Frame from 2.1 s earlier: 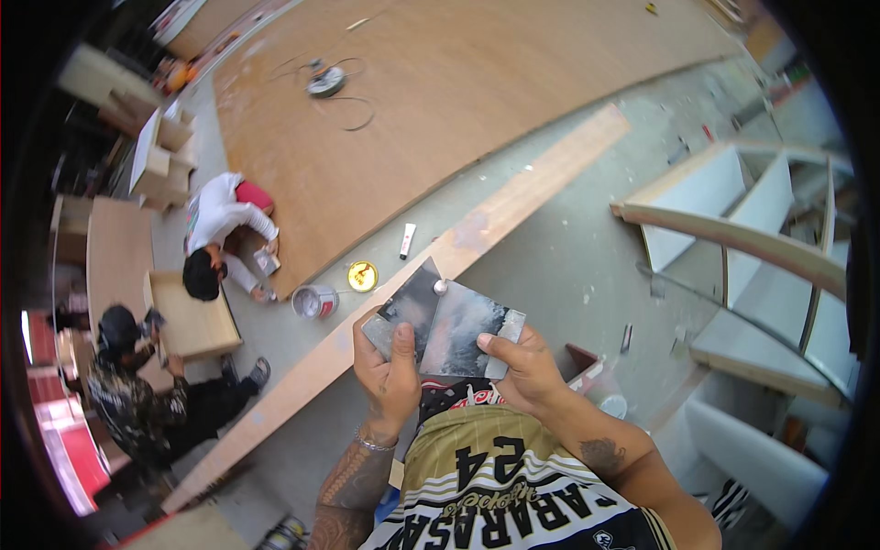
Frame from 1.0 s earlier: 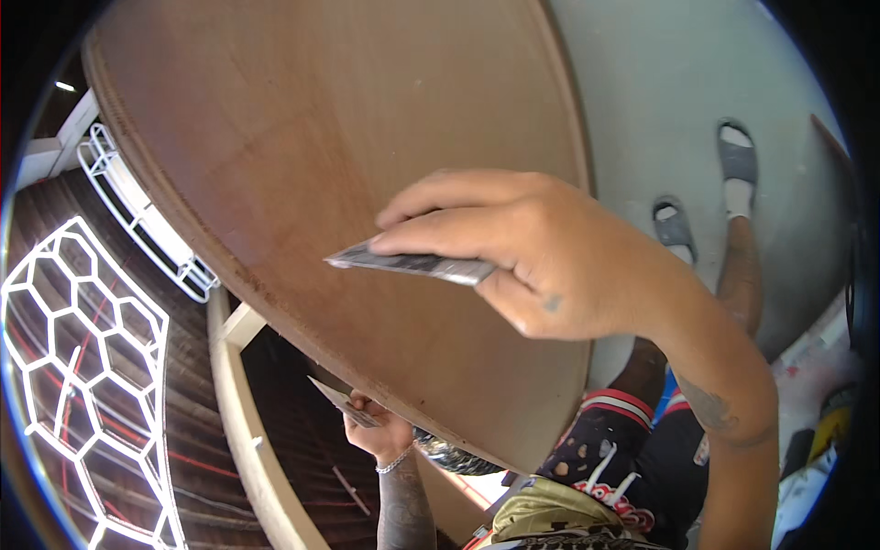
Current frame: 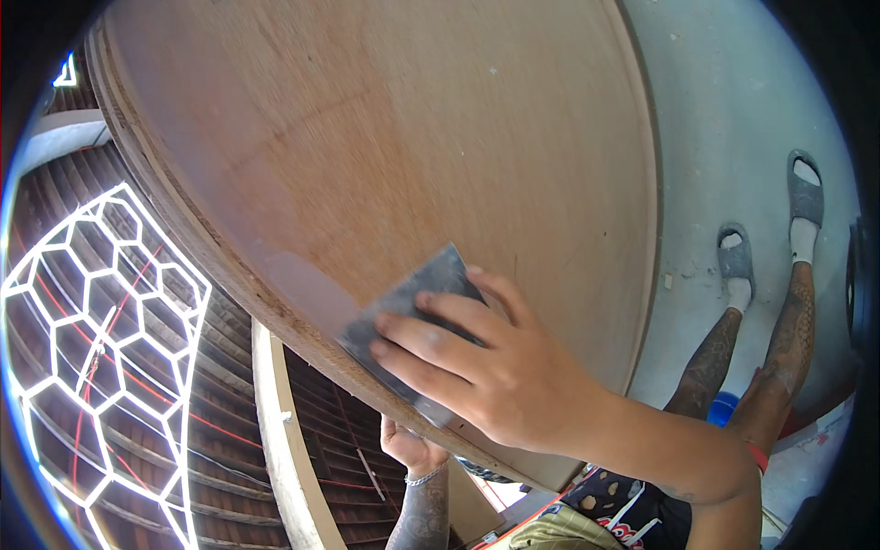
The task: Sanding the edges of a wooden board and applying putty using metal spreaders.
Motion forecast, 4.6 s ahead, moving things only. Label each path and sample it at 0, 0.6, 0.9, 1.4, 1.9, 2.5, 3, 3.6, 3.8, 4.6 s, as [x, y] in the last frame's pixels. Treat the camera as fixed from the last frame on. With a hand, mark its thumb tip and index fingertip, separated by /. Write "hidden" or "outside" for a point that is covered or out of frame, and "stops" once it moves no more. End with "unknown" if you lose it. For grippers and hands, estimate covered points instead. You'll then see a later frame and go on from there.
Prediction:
metal putty spreader: [417, 331] [338, 282] [399, 314] [474, 384] [524, 422] [257, 235] [407, 314] [488, 402] [498, 411] [341, 276]
right hand: [429, 392]/[397, 350] [393, 351]/[359, 286] [406, 409]/[385, 341] [471, 433]/[450, 410] [519, 450]/[494, 432] [376, 306]/[316, 236] [407, 405]/[383, 341] [483, 448]/[458, 426] [491, 455]/[471, 433] [457, 326]/[414, 264]

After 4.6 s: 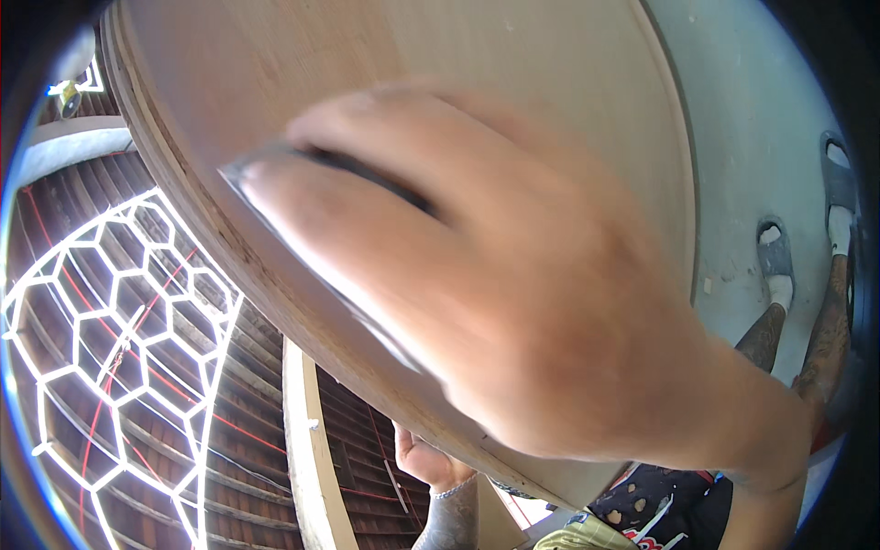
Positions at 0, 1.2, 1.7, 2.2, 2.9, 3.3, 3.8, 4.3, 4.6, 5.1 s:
metal putty spreader: hidden [404, 400] [490, 459] [444, 477] [396, 428] [392, 423] [402, 422] [400, 422] [402, 424] [405, 438]
metal putty spreader: [330, 247] [544, 425] [508, 541] [580, 541] [617, 433] [417, 258] [278, 217] [371, 212] [262, 143] [380, 259]
left hand: [398, 420]/[412, 388] [391, 405]/[404, 387] [450, 454]/[471, 420] [403, 493]/[408, 458] [374, 444]/[378, 415] [390, 431]/[398, 403] [395, 432]/[406, 398] [391, 431]/[401, 397] [393, 433]/[406, 398] [388, 430]/[399, 395]
right hand: [461, 311]/[409, 235] [556, 455]/[517, 444] outside outside/[600, 515] [664, 466]/[604, 406] [525, 238]/[385, 211] [414, 223]/[340, 206] [389, 285]/[355, 251] [306, 154]/[300, 135] [389, 356]/[370, 310]

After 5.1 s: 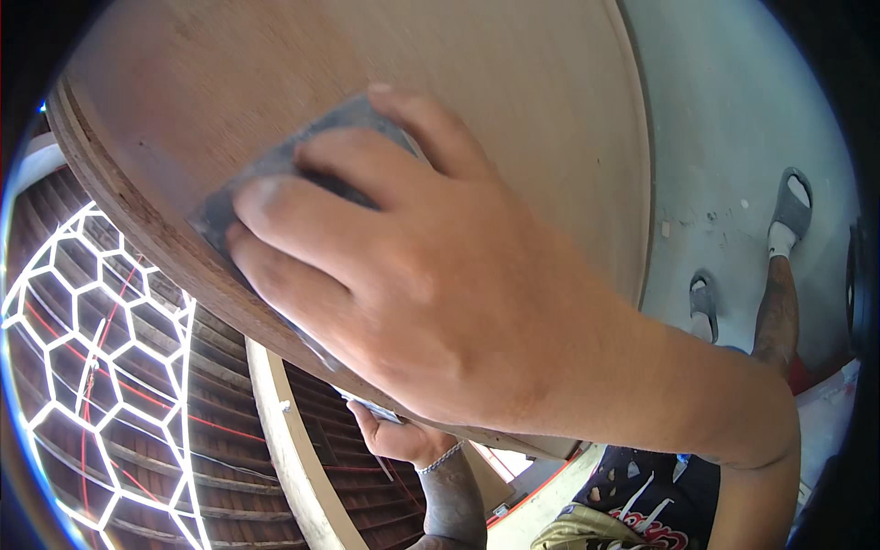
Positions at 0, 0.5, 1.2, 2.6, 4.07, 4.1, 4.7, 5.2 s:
metal putty spreader: [371, 408] [348, 387] [360, 387] [372, 418] [450, 521] [455, 525] outside [398, 549]
metal putty spreader: [308, 213] [480, 371] hidden [493, 383] outside outside outside outside
left hand: [353, 403]/[358, 364] [345, 398]/[350, 359] [352, 402]/[356, 362] [344, 400]/[349, 361] [434, 510]/[429, 493] [440, 514]/[436, 498] outside outside/[393, 524]
right hand: [330, 323]/[303, 273] [486, 424]/[458, 395] unknown

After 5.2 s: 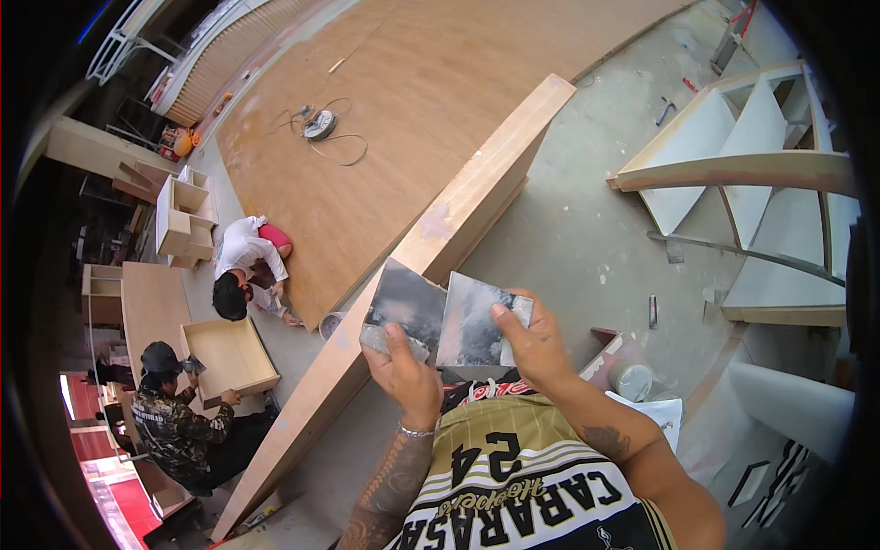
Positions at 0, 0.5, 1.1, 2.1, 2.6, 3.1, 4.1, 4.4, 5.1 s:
metal putty spreader: [404, 311] [445, 336] [466, 257] [488, 165] [481, 168] [487, 165] [485, 170] stops
metal putty spreader: [480, 324] [496, 316] [516, 278] [582, 120] [576, 132] [575, 134] [566, 122] [571, 147] [576, 124]
left hand: [387, 326]/[379, 304] [428, 325]/[442, 311] [468, 254]/[468, 239] [480, 146]/[466, 143] [474, 151]/[465, 149] [480, 148]/[471, 147] [476, 151]/[469, 150] [472, 155]/[463, 152] [471, 156]/[461, 154]
right hand: [495, 309]/[491, 301] [519, 349]/[502, 326] [529, 281]/[527, 260] [583, 127]/[581, 112] [575, 143]/[578, 123] [574, 148]/[578, 124] [564, 139]/[571, 112] [579, 155]/[572, 147] [578, 141]/[581, 115]

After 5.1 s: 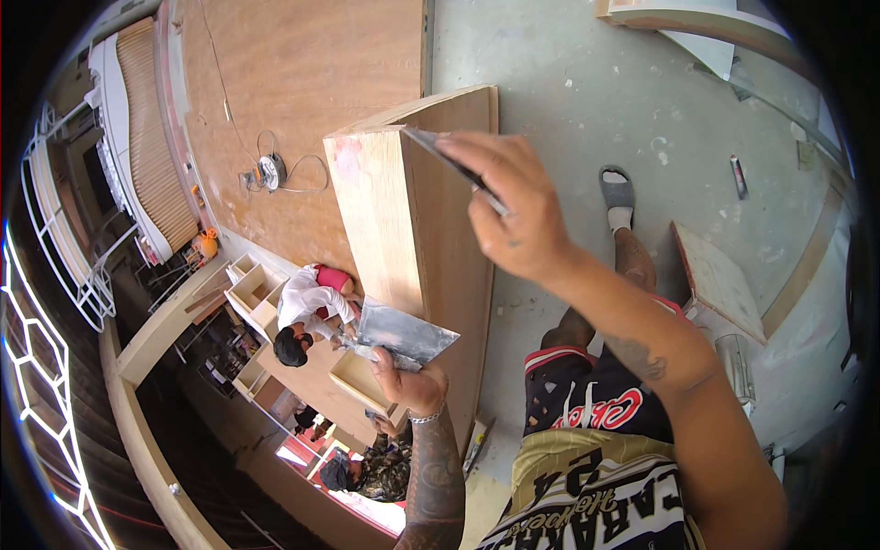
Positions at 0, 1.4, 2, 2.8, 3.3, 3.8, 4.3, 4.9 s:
metal putty spreader: [403, 337] [406, 336] [427, 356] [369, 438] [360, 407] [373, 417] [376, 459] [351, 404]
metal putty spreader: [457, 168] [462, 185] [471, 372] [525, 332] [482, 430] [452, 450] [377, 477] [461, 446]
left hand: [372, 353]/[366, 325] [378, 351]/[364, 320] [398, 373]/[417, 338] [345, 443]/[336, 413] [360, 420]/[354, 400] [371, 427]/[365, 411] [370, 461]/[366, 441] [343, 415]/[351, 394]
right hand: [489, 189]/[449, 143] [486, 220]/[451, 172] [524, 393]/[458, 403] [558, 336]/[546, 290] [464, 445]/[471, 405] [427, 458]/[444, 435] [410, 507]/[399, 479] [415, 448]/[464, 424]

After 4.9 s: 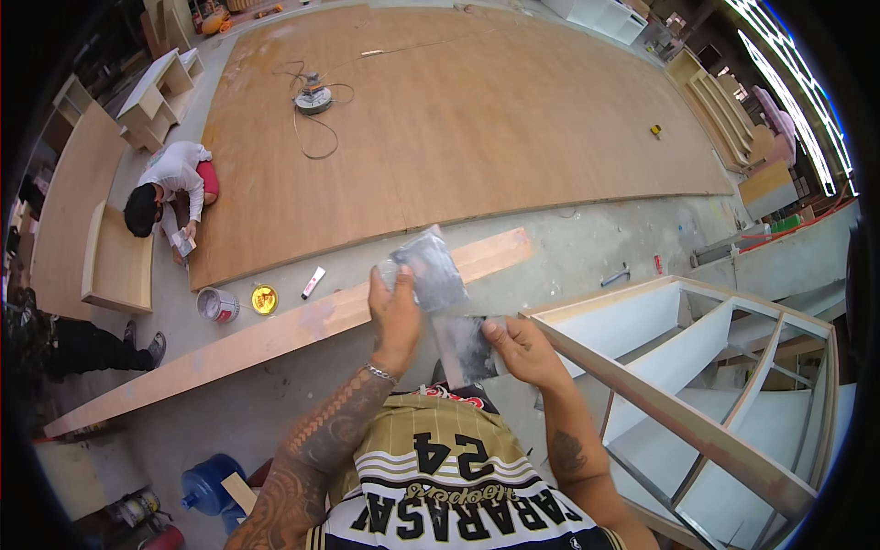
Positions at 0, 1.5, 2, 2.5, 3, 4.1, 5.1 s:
metal putty spreader: [426, 271] [451, 306] [509, 290] [605, 297] [573, 250] [566, 171] [422, 117]
metal putty spreader: [469, 349] [528, 280] [533, 357] [589, 349] [613, 294] [553, 204] hidden
left hand: [401, 265]/[404, 266] [433, 337]/[463, 312] [502, 307]/[530, 279] [603, 301]/[609, 291] [571, 266]/[579, 267] [554, 167]/[546, 165] [430, 124]/[413, 133]
right hand: [483, 322]/[480, 340] [552, 281]/[540, 270] [557, 342]/[546, 350] [600, 326]/[589, 331] [611, 315]/[621, 304] [549, 198]/[544, 204] [513, 122]/[518, 122]

